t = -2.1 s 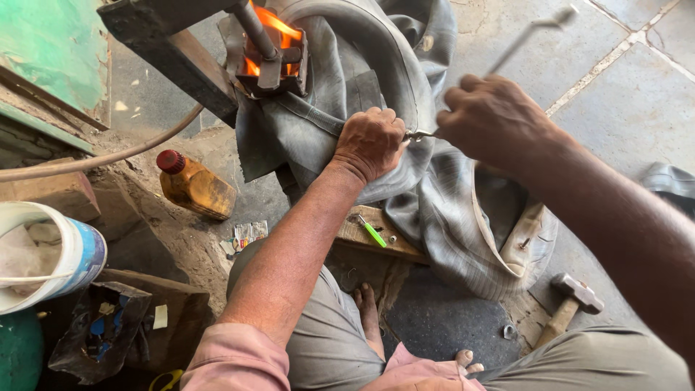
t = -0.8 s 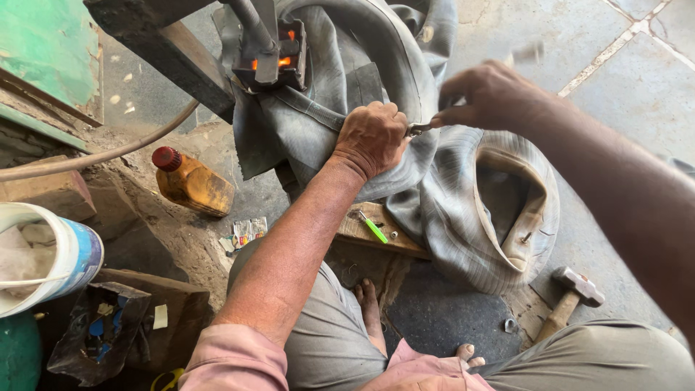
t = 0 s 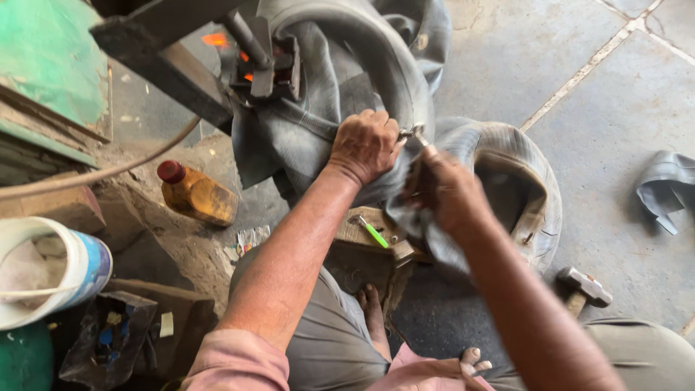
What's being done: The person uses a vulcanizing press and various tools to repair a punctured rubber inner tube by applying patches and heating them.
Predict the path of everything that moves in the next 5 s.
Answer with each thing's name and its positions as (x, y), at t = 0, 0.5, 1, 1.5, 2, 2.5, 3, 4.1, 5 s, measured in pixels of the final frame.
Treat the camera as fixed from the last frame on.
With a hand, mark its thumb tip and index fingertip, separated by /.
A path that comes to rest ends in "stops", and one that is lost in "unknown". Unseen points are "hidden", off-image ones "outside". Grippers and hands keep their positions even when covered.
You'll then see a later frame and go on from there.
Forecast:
metal offset ring spanner: (415, 190) (480, 70) (398, 71) (398, 78) (437, 58) (474, 142) (407, 199) (404, 68) (410, 198)
right hand: (430, 150)/(414, 166) (448, 124)/(443, 122) (427, 123)/(433, 126) (418, 129)/(428, 135) (419, 127)/(426, 116) (430, 138)/(434, 147) (425, 152)/(409, 171) (427, 115)/(431, 114) (424, 151)/(410, 169)

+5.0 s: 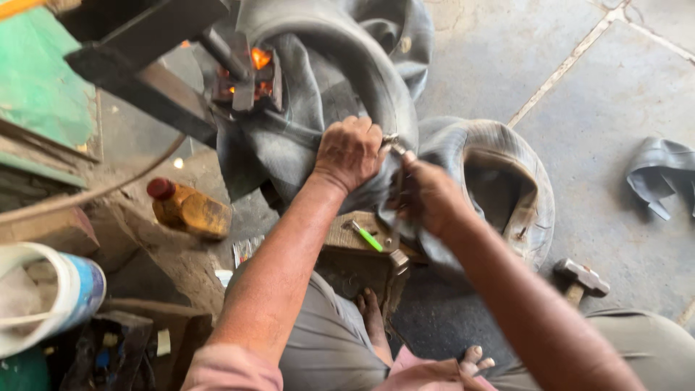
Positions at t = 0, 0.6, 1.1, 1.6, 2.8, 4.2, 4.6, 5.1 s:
metal offset ring spanner: (400, 202) (407, 73) (364, 72) (416, 71) (464, 101) (403, 88) (442, 121) (403, 198)
right hand: (410, 155)/(398, 173) (418, 119)/(421, 118) (393, 134)/(381, 135) (411, 135)/(412, 121) (416, 148)/(428, 137) (410, 102)/(399, 41) (436, 132)/(458, 106) (393, 235)/(415, 208)

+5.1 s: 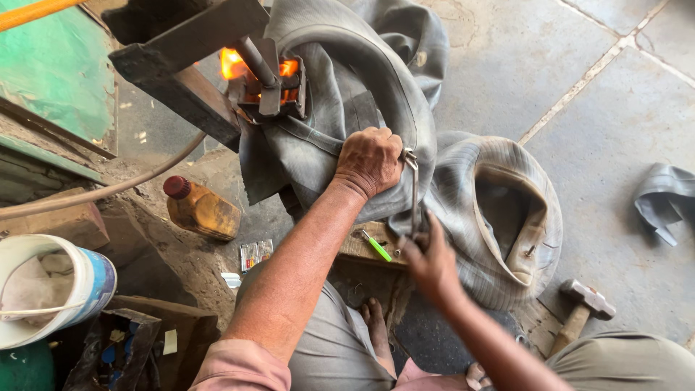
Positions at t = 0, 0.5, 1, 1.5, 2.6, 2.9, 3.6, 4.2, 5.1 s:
metal offset ring spanner: (415, 204) (382, 212) (447, 98) (447, 107) (401, 210) (417, 216) (404, 215) (386, 212) (447, 102)
left hand: (404, 152)/(390, 155) (406, 156)/(391, 155) (397, 161)/(390, 163) (403, 168)/(392, 161) (400, 151)/(389, 157) (411, 160)/(391, 158) (407, 162)/(391, 159) (405, 160)/(387, 161) (399, 160)/(392, 166)
right hand: (404, 240)/(426, 215) (365, 281)/(352, 268) (484, 16)/(478, 21) (461, 105)/(465, 61) (391, 240)/(386, 234) (415, 284)/(401, 253) (402, 293)/(398, 274) (360, 297)/(372, 274) (489, 20)/(472, 22)

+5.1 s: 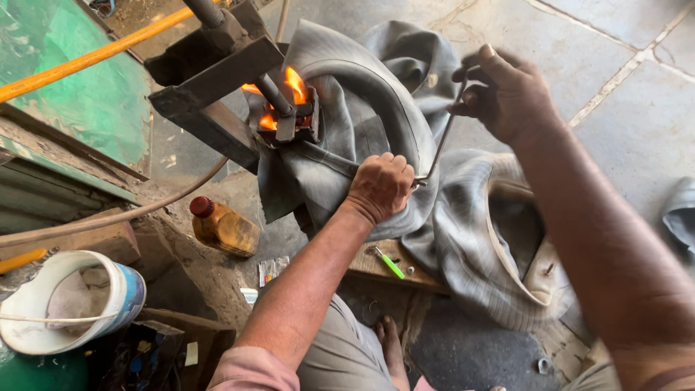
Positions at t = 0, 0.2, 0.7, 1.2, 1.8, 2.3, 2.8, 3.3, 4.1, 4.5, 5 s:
metal offset ring spanner: (448, 125) (435, 121) (434, 131) (473, 145) (454, 204) (419, 226) (429, 224) (449, 202) (437, 203) (477, 207) (473, 178)
right hand: (484, 50)/(469, 52) (438, 91)/(427, 69) (446, 114)/(443, 105) (476, 150)/(523, 124) (463, 205)/(474, 233) (424, 229)/(418, 268) (433, 229)/(423, 253) (449, 206)/(464, 219) (445, 204)/(455, 238) (483, 196)/(487, 214) (474, 186)/(508, 185)

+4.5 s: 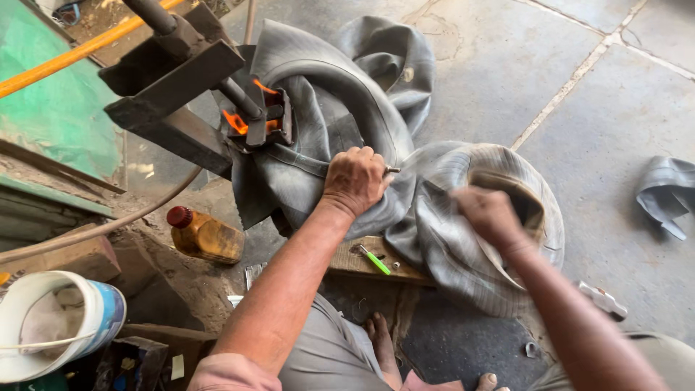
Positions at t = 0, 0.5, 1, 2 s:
metal offset ring spanner: (456, 199) (449, 170) (423, 132) (401, 118)
right hand: (460, 188)/(467, 206) (450, 178)/(483, 175) (429, 139)/(449, 115) (399, 106)/(401, 99)

